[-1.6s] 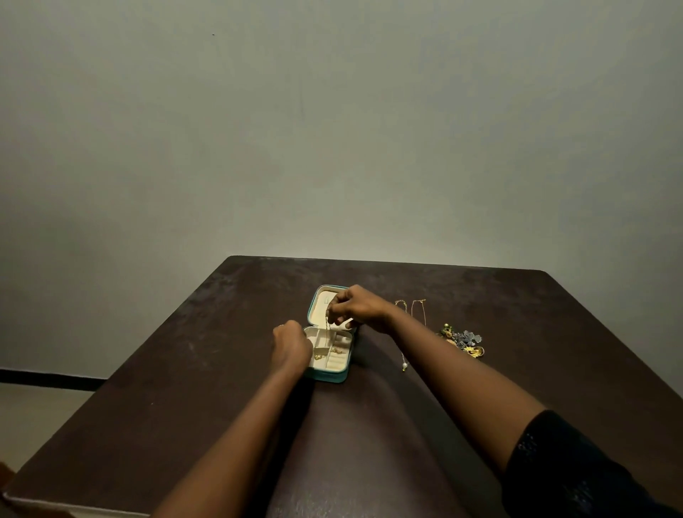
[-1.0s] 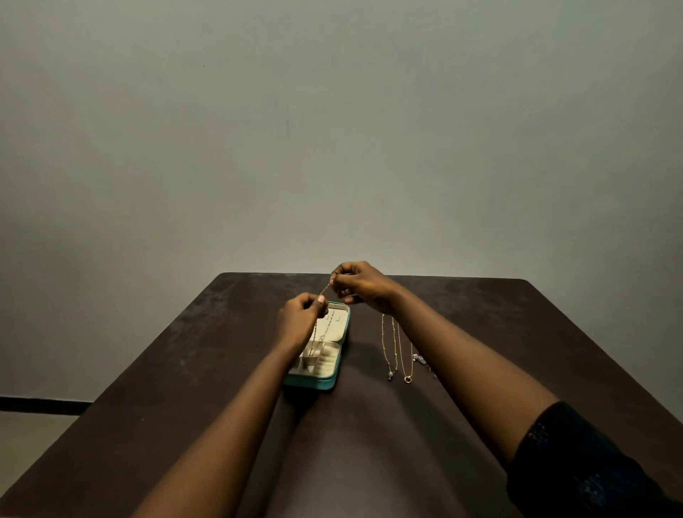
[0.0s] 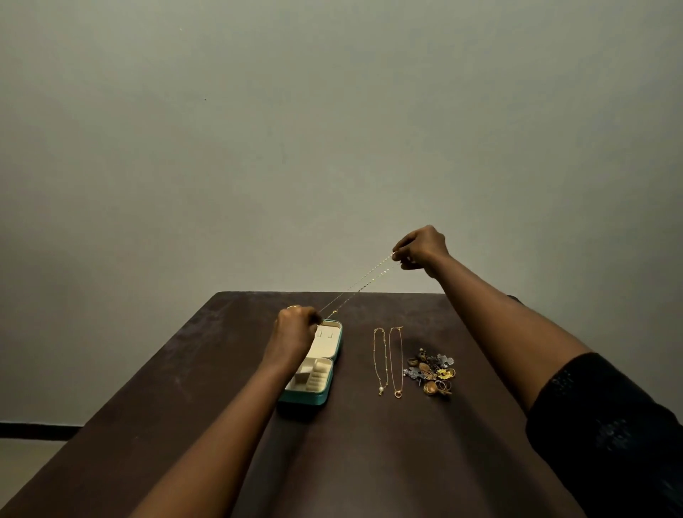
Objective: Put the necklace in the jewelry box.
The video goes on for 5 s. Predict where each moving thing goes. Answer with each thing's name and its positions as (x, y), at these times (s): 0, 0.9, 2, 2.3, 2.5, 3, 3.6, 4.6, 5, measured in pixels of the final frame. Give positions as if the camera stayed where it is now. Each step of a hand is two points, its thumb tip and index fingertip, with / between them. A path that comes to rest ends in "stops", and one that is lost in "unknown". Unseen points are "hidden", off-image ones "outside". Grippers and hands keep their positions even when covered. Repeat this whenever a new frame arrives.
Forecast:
gold chain necklace: (356, 288) (376, 331) (360, 356) stops
left hand: (310, 320)/(319, 316) (371, 385)/(366, 383) (352, 369)/(353, 371) (355, 374)/(355, 373) (347, 360)/(348, 361) (290, 384)/(287, 374) (282, 374)/(286, 368) (404, 399)/(398, 383) (400, 390)/(393, 375)
right hand: (396, 257)/(396, 254) (385, 288)/(382, 290) (359, 319)/(360, 317) (359, 321)/(360, 318) (363, 319)/(361, 316) (317, 346)/(319, 342) (305, 376)/(308, 372) (397, 324)/(398, 319) (399, 325)/(399, 321)

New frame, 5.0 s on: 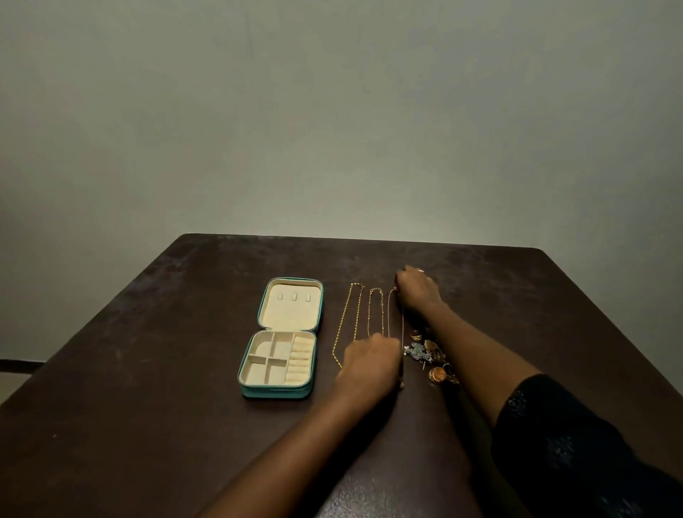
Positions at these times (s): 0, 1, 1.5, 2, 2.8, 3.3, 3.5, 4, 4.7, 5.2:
thin necklace with ring pendant: (396, 328) (378, 280) (366, 297) (359, 342) (356, 337) (322, 320) (320, 314) (319, 315) (286, 311) (282, 305)
left hand: (398, 377)/(391, 354) (330, 289)/(333, 310) (284, 288)/(298, 289) (343, 300)/(360, 304) (348, 305)/(362, 325) (321, 287)/(321, 307) (304, 285)/(303, 303) (299, 281)/(314, 285) (295, 270)/(302, 277) (271, 284)/(279, 289)
right hand: (400, 285)/(401, 279) (437, 233)/(426, 226) (421, 260)/(414, 254) (371, 286)/(367, 293) (367, 302)/(360, 304) (340, 306)/(329, 303) (354, 302)/(342, 300) (328, 326)/(328, 329) (303, 287)/(293, 279) (307, 297)/(296, 290)

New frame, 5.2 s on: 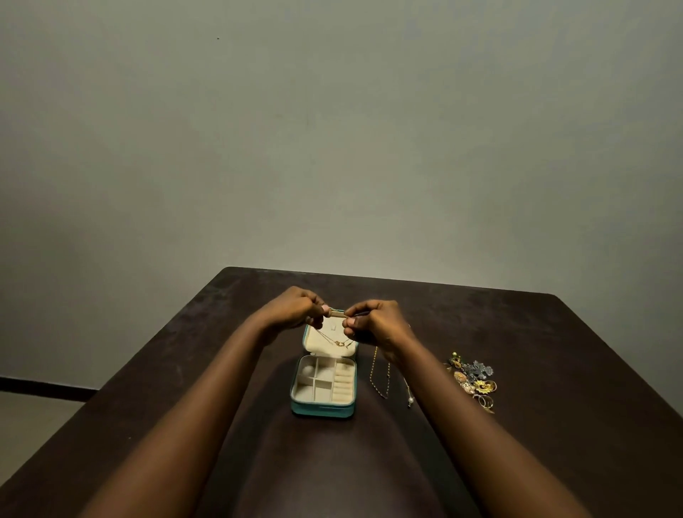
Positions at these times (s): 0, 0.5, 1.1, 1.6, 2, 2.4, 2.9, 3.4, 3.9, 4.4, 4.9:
teal jewelry box: (327, 362) (327, 362) (327, 362) (327, 362) (327, 362) (327, 362) (325, 363) (336, 362) (341, 372) stops
thin necklace with ring pendant: (334, 330) (325, 330) (324, 335) (318, 343) (319, 344) (315, 341) (323, 347) stops
left hand: (323, 312)/(330, 316) (327, 304)/(335, 310) (317, 313)/(315, 307) (306, 315)/(309, 321) (304, 323)/(307, 321) (307, 314)/(300, 321) (312, 320)/(324, 322) (315, 325)/(322, 307) (319, 337)/(323, 324) (335, 338)/(336, 319) (415, 393)/(415, 380)
right hand: (353, 325)/(345, 318) (335, 319)/(333, 309) (337, 324)/(332, 321) (335, 326)/(330, 330) (335, 328)/(332, 327) (330, 327)/(320, 327) (327, 319)/(322, 316) (359, 320)/(358, 305) (368, 342)/(367, 333) (378, 339)/(379, 342) (427, 329)/(431, 329)

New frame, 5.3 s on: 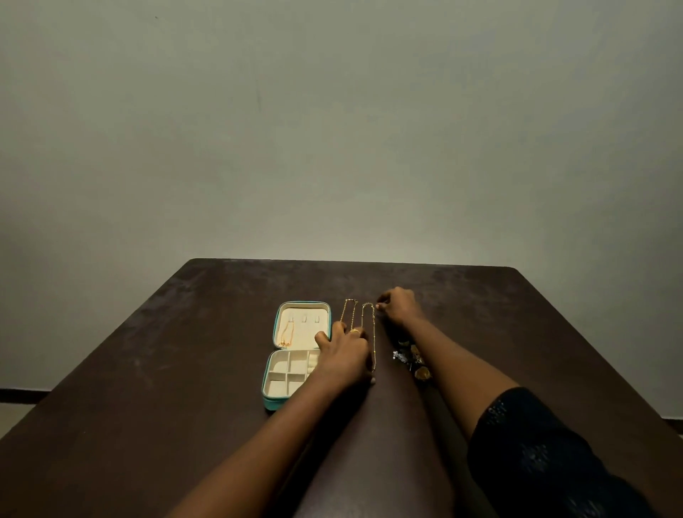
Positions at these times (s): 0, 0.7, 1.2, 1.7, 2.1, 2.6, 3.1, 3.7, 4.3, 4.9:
beaded necklace with pearl pendant: (369, 340) (372, 337) (377, 300) (395, 288) (389, 286) (378, 271) (349, 287) (344, 315) (351, 332) (356, 332)
left hand: (376, 376)/(368, 356) (372, 369)/(366, 353) (351, 341)/(358, 328) (346, 339)/(376, 304) (353, 340)/(369, 320) (358, 326)/(351, 303) (287, 295)/(295, 292) (292, 291)/(298, 293) (339, 322)/(352, 326) (349, 313)/(362, 328)
right hand: (379, 304)/(380, 302) (381, 301)/(382, 294) (407, 269)/(403, 266) (412, 244)/(409, 244) (412, 226)/(410, 220) (422, 215)/(419, 207) (409, 261)/(408, 253) (389, 283)/(387, 279) (354, 303)/(354, 303) (358, 302)/(360, 296)

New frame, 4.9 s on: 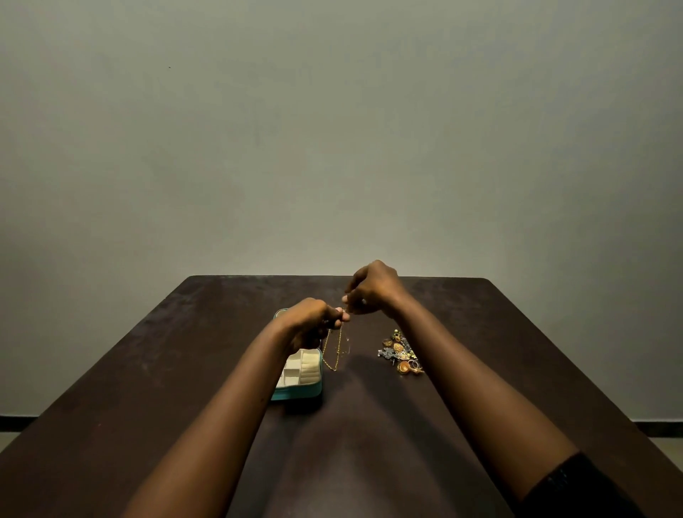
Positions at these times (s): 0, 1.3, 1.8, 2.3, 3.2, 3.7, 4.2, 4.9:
beaded necklace with pearl pendant: (344, 325) (344, 302) (344, 296) (327, 301) (303, 310) (297, 318) (298, 327) (296, 327)
left hand: (337, 311)/(348, 323) (326, 306)/(334, 301) (330, 273)/(343, 273) (332, 273)/(337, 281) (314, 283)/(314, 269) (295, 294)/(300, 287) (295, 309)/(293, 309) (287, 318)/(290, 320)
right hand: (345, 301)/(346, 296) (358, 300)/(357, 301) (347, 315)/(344, 309) (336, 286)/(326, 275) (323, 292)/(312, 281) (307, 301)/(304, 298) (311, 319)/(306, 321) (311, 319)/(307, 318)

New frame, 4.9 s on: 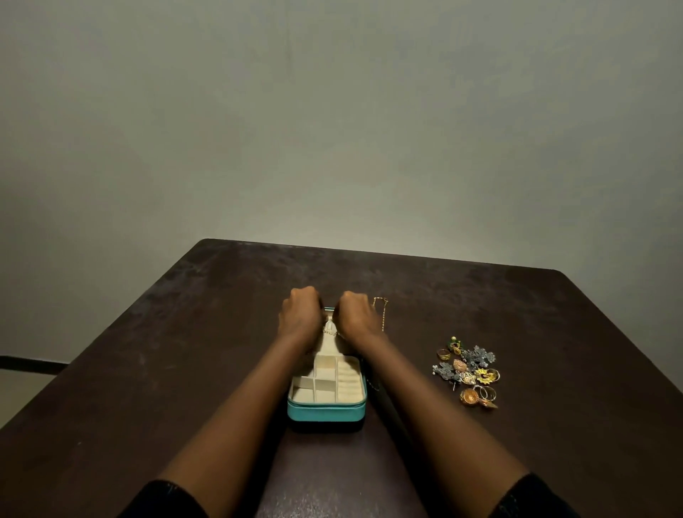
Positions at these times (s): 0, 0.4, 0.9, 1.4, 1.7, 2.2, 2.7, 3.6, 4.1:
gold chain necklace: (379, 329) (379, 329) (379, 329) (379, 329) (379, 329) (379, 329) (379, 329) (379, 329) (378, 343)
beaded necklace with pearl pendant: (330, 328) (329, 331) (326, 342) (328, 340) (328, 340) (328, 340) (328, 340) hidden hidden
left hand: (317, 311)/(320, 311) (320, 325)/(325, 322) (317, 330)/(312, 323) (295, 336)/(296, 345) (303, 324)/(304, 317) (301, 335)/(303, 314) (299, 346)/(305, 333) (375, 375)/(369, 350) (378, 384)/(372, 354)
right hand: (346, 314)/(341, 310) (344, 318)/(340, 312) (335, 324)/(333, 325) (362, 318)/(356, 318) (365, 334)/(367, 319) (365, 343)/(365, 325) (386, 349)/(376, 342) (394, 312)/(397, 306) (380, 301)/(379, 297)

